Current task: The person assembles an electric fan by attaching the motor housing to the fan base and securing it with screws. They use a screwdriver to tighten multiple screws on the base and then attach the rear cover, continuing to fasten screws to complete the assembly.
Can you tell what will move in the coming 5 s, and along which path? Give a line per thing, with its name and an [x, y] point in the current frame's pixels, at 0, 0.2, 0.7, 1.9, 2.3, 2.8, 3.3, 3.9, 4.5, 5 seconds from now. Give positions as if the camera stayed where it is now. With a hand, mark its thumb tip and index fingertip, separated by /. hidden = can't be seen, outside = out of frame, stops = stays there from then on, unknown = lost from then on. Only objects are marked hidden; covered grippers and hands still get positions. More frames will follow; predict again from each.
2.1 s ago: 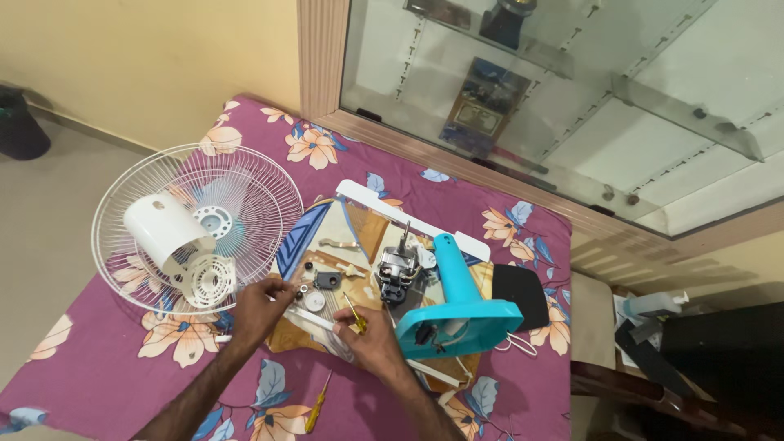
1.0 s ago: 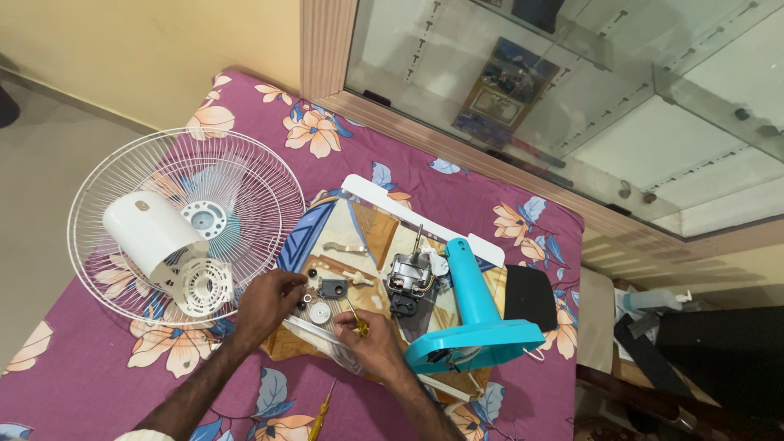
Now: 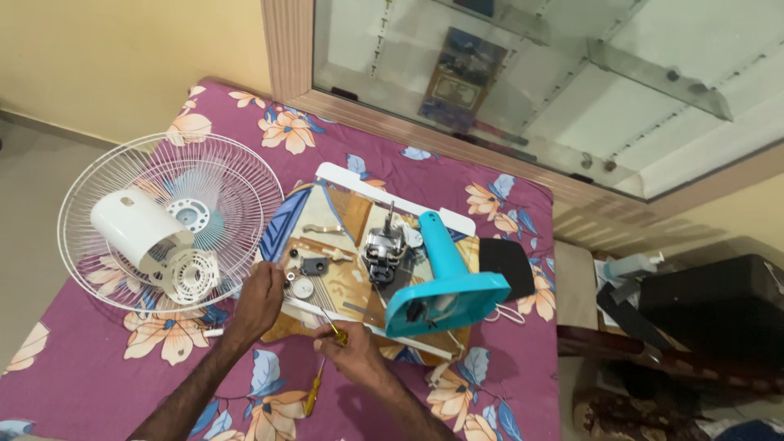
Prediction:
yellow-handled screwdriver: [337, 331] [343, 360] [500, 336] [514, 301] [516, 317] [508, 337] [476, 400] [477, 396] [445, 363] [416, 337]
left hand: [280, 263]/[280, 276] [303, 287]/[301, 306] [382, 342]/[380, 335] [402, 320]/[396, 331] [391, 319]/[391, 323] [370, 351]/[367, 341] [438, 401]/[430, 393] [443, 409]/[425, 399] [407, 374]/[401, 372] [378, 340]/[379, 345]
right hand: [317, 344]/[316, 338] [323, 374]/[322, 367] [474, 326]/[484, 328] [501, 309]/[505, 303] [501, 317]/[502, 303] [488, 337]/[487, 326] [450, 417]/[437, 399] [451, 420]/[443, 412] [419, 387]/[412, 376] [387, 353]/[382, 345]

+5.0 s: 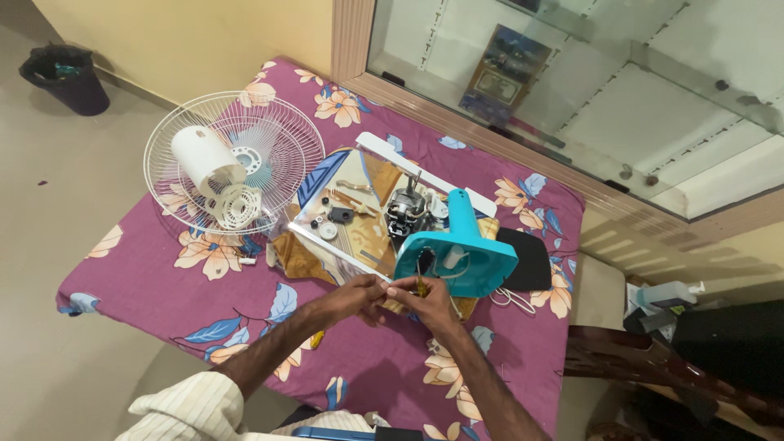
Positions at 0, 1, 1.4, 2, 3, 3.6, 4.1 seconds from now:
yellow-handled screwdriver: [421, 284] [437, 294] [454, 309] [478, 319] [486, 279] [483, 275] [485, 281]
left hand: [387, 283]/[388, 293] [406, 283]/[401, 293] [425, 293]/[419, 304] [445, 299]/[441, 309] [437, 266]/[440, 230] [439, 272]/[449, 247] [436, 272]/[452, 264]
right hand: [393, 292]/[390, 287] [408, 293]/[409, 288] [427, 303]/[427, 298] [451, 312]/[451, 304] [463, 269]/[463, 267] [458, 265]/[459, 264] [460, 273]/[462, 273]

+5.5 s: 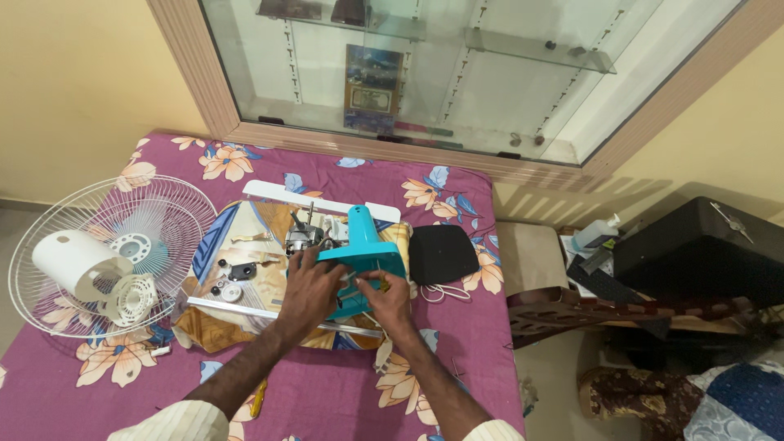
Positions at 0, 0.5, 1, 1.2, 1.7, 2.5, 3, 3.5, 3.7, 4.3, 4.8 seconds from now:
yellow-handled screwdriver: [382, 282] [384, 284] [380, 285] [379, 287] [379, 288] [379, 290] [380, 290] [381, 291] [380, 290] [365, 305] [369, 298]
right hand: [358, 282]/[359, 280] [361, 284]/[359, 282] [358, 284]/[358, 280] [359, 286]/[361, 280] [360, 285]/[361, 278] [362, 286]/[363, 282] [362, 287]/[363, 284] [363, 285]/[364, 280] [361, 284]/[362, 281] [366, 281]/[358, 287] [370, 300]/[367, 299]

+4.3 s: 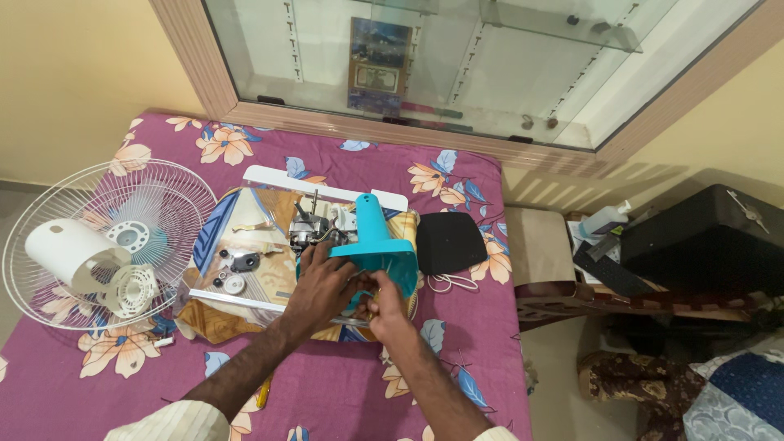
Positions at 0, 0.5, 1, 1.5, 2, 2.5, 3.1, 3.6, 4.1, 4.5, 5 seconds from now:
yellow-handled screwdriver: [371, 296] [376, 291] [374, 291] [373, 290] [370, 290] [375, 290] [374, 280] stops
left hand: [356, 284]/[354, 273] [353, 281]/[355, 266] [354, 281]/[355, 266] [353, 282]/[353, 266] [355, 282]/[355, 267] [355, 282]/[356, 266] [358, 273]/[355, 253] [342, 252]/[354, 229] [349, 259]/[354, 228] [339, 263]/[354, 228] [350, 265]/[353, 230]
right hand: [372, 272]/[364, 278] [378, 294]/[373, 291] [376, 293]/[366, 295] [376, 290]/[373, 289] [367, 291]/[371, 292] [373, 291]/[372, 293] [373, 282]/[376, 278] [371, 276]/[375, 277] [367, 284]/[375, 280] stops

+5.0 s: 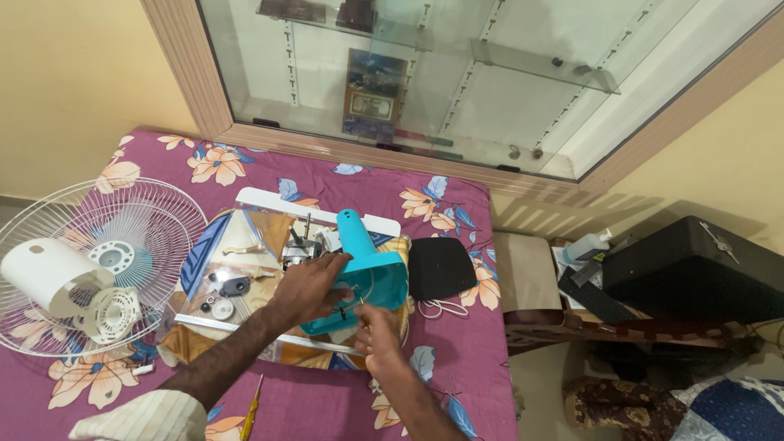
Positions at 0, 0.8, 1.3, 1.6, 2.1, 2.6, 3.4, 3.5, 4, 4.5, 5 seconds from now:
left hand: [344, 293]/[347, 258] [328, 284]/[344, 256] [324, 292]/[344, 255] stops

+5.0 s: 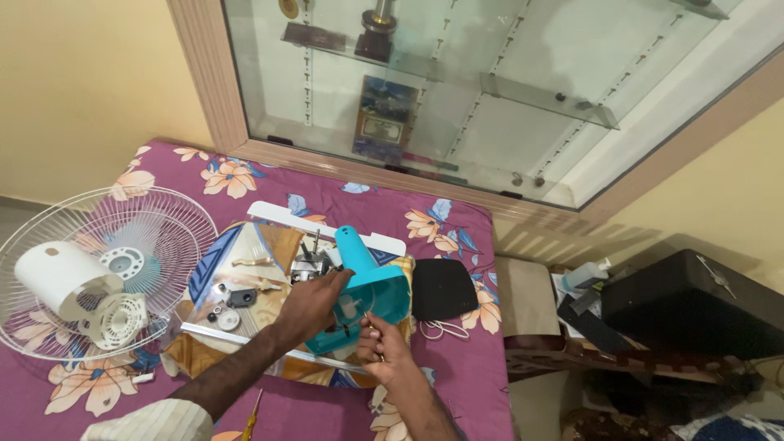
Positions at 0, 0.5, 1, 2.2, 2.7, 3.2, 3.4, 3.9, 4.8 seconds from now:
turquoise fan base: [364, 290] [373, 306] [374, 315] [409, 338] [366, 311] [365, 312] [361, 313] [351, 318] [351, 318]
yellow-handled screwdriver: [370, 327] [390, 367] [402, 394] [426, 358] [394, 330] [443, 357] [454, 360] [460, 369] [446, 338]
left hand: [330, 309]/[349, 271] [338, 325]/[365, 288] [344, 314]/[346, 291] [383, 405]/[384, 355] [318, 311]/[321, 291] [318, 319]/[315, 287] [315, 325]/[308, 282] [405, 345]/[416, 339] [436, 372]/[424, 345]
right hand: [369, 312]/[368, 322] [384, 341]/[383, 356] [395, 377]/[393, 377] [392, 354]/[409, 348] [367, 325]/[382, 326] [422, 352]/[435, 361] [435, 353]/[447, 360] [445, 353]/[453, 355] [438, 312]/[439, 309]

